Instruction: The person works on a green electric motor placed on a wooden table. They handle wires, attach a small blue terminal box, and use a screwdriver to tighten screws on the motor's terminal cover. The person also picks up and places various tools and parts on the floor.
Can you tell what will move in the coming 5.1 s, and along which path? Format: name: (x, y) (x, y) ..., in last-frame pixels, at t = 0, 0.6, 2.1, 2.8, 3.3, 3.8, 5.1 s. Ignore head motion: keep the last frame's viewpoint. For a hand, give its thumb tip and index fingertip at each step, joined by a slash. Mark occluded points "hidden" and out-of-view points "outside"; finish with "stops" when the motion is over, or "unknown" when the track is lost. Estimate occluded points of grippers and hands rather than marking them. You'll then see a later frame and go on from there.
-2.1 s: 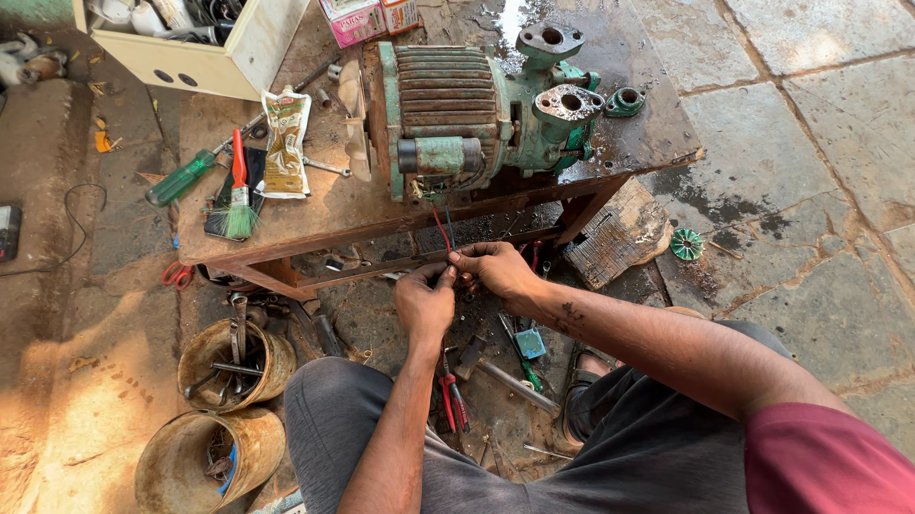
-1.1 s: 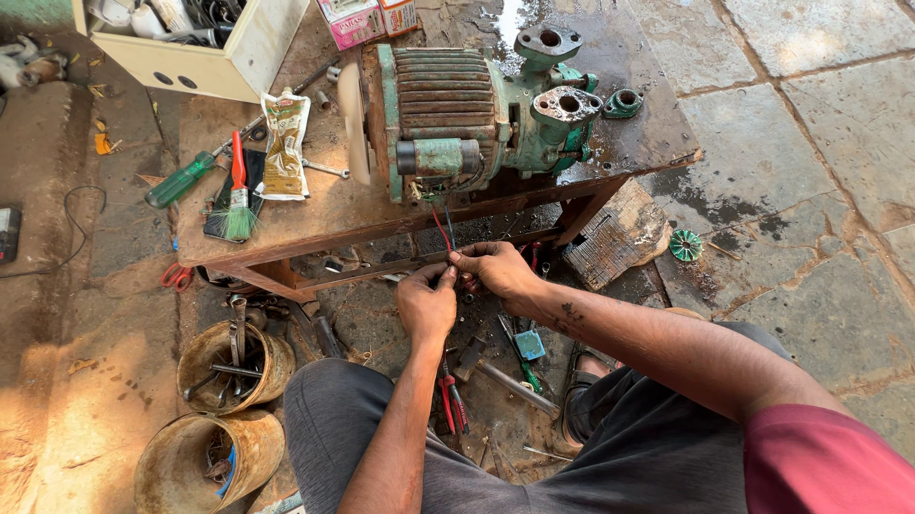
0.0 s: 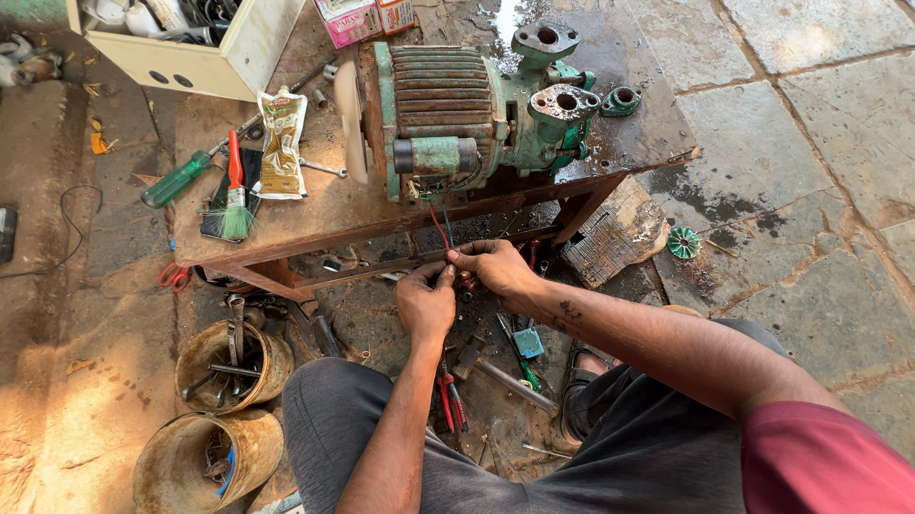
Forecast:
red and blue power wires: (448, 248) (447, 250) (453, 258) (388, 307) (415, 306) (423, 309) outside
left hand: (452, 268)/(449, 265) (453, 268)/(449, 266) (460, 270)/(453, 268) outside outside outside outside
right hand: (451, 254)/(451, 261) (452, 254)/(452, 262) (456, 244)/(450, 249) (435, 202)/(436, 213) (428, 232)/(430, 236) (441, 236)/(441, 240) (413, 206)/(416, 175)

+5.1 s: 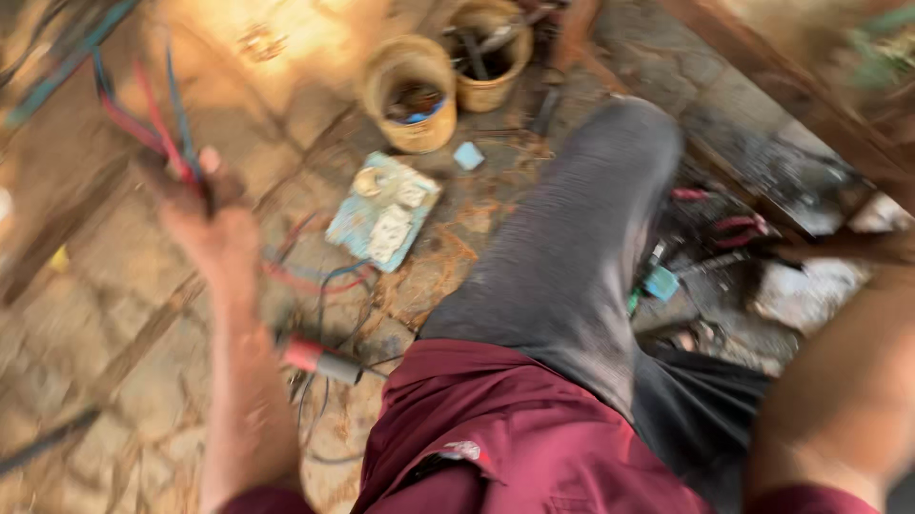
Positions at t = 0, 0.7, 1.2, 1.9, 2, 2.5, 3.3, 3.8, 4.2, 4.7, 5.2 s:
red and blue power wires: (183, 164) (323, 339) (327, 208) stops
blue terminal box cover: (661, 283) (661, 283) (661, 283) (651, 299) (651, 299) (659, 299) (745, 243) (862, 220) (859, 234) (854, 231) (851, 218)
left hand: (217, 162)/(180, 150) (358, 276)/(332, 246) (350, 234)/(335, 225) (827, 96)/(874, 68) (876, 121)/outside (849, 206)/(839, 190) (781, 192)/(775, 177) (799, 199)/(802, 196) (785, 191)/(806, 194) (792, 182)/(790, 185) (834, 186)/(804, 171)
right hand: (811, 132)/(850, 109) (757, 224)/(738, 223) (698, 288)/(688, 288) (645, 293)/(647, 304) (643, 300)/(653, 304) (639, 307)/(667, 306) (712, 251)/(733, 251) (864, 238)/(829, 230) (868, 257)/(860, 235) (845, 247)/(841, 232) (808, 227)/(818, 214)

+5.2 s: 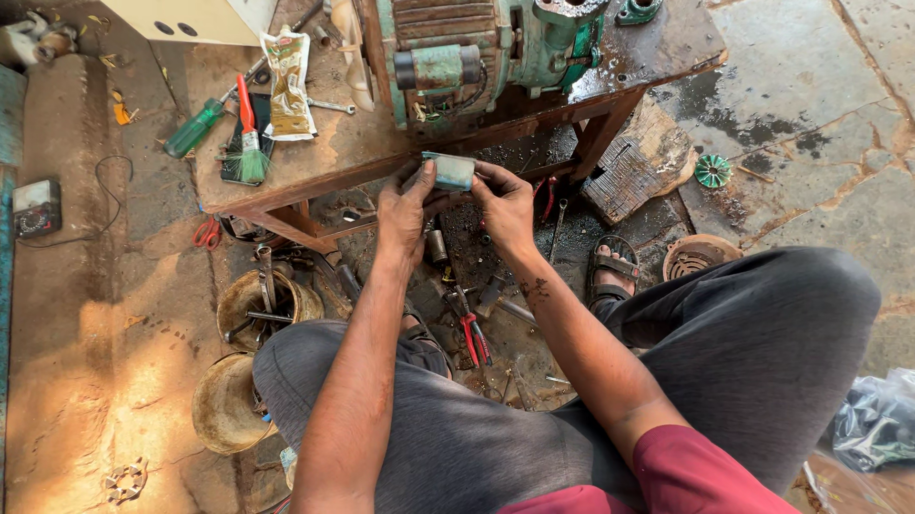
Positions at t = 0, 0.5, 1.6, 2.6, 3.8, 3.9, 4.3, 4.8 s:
blue terminal box cover: (450, 171) (426, 162) (332, 120) (435, 140) (436, 129) (437, 127) stops
left hand: (427, 166)/(428, 161) (407, 156)/(402, 153) (307, 122)/(316, 127) (416, 132)/(406, 139) (423, 140)/(393, 125) (424, 138)/(395, 123) (427, 134)/(398, 120) (423, 127)/(399, 125)
right hand: (472, 177)/(468, 164) (471, 177)/(470, 162) (435, 127)/(438, 127) (484, 217)/(488, 215) (455, 157)/(452, 145) (454, 154)/(453, 142) (454, 153)/(453, 140) (456, 140)/(453, 139)

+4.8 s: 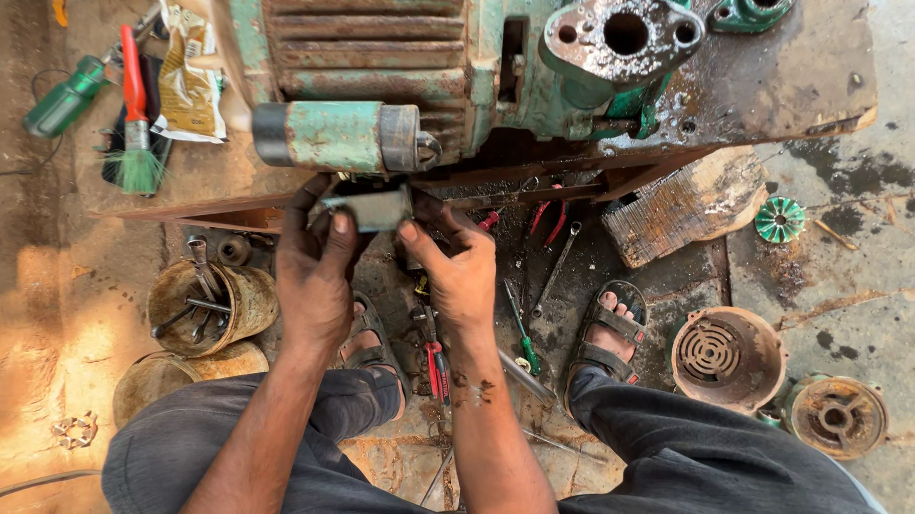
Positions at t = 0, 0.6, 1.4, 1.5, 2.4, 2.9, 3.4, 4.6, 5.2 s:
blue terminal box cover: (367, 207) (370, 185) (376, 185) (380, 187) (356, 210) (349, 204) (343, 198) stops
slim green-handled screwdriver: (523, 331) (523, 331) (523, 331) (523, 331) (523, 331) (523, 331) (509, 314) (213, 405) (203, 397)
left hand: (342, 219)/(325, 180) (332, 192)/(309, 180) (345, 178)/(326, 185) (338, 184)/(327, 187) (341, 203)/(315, 182) (320, 184)/(344, 179) (339, 207)/(355, 174) (337, 203)/(362, 185) (287, 185)/(356, 172)
right hand: (403, 230)/(409, 205) (379, 207)/(392, 188) (384, 201)/(406, 178) (384, 202)/(410, 178) (520, 270)/(525, 268) (515, 344)/(529, 341) (511, 335)/(529, 325) (270, 424)/(252, 409) (260, 425)/(251, 403)

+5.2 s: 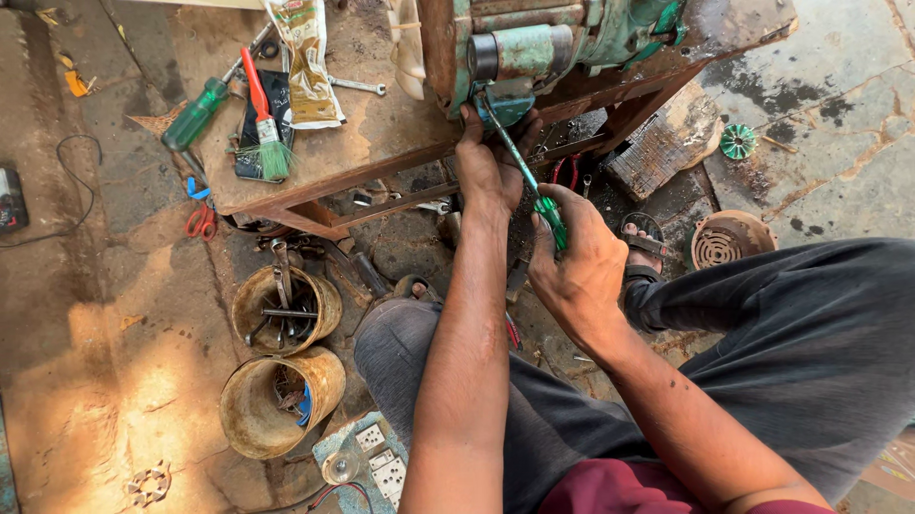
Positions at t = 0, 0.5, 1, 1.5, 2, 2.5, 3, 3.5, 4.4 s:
blue terminal box cover: (506, 109) (510, 109) (510, 102) (510, 103) (514, 101) (522, 95) (518, 103) stops
slim green-handled screwdriver: (529, 178) (520, 185) (514, 193) (514, 193) (517, 189) (535, 182) (516, 188) stops
left hand: (461, 108)/(503, 96) (466, 106)/(506, 92) (465, 107)/(509, 94) (463, 105)/(509, 98) (468, 101)/(508, 98) (478, 97)/(495, 114) (481, 115)/(514, 133) (506, 150)/(514, 153) (510, 151)/(508, 160)
right hand: (542, 218)/(549, 187) (519, 207)/(528, 205) (530, 196)/(512, 220) (532, 191)/(504, 207) (534, 183)/(515, 209) (549, 177)/(533, 201) (533, 185)/(512, 208) (530, 189)/(518, 220) (523, 190)/(502, 220)

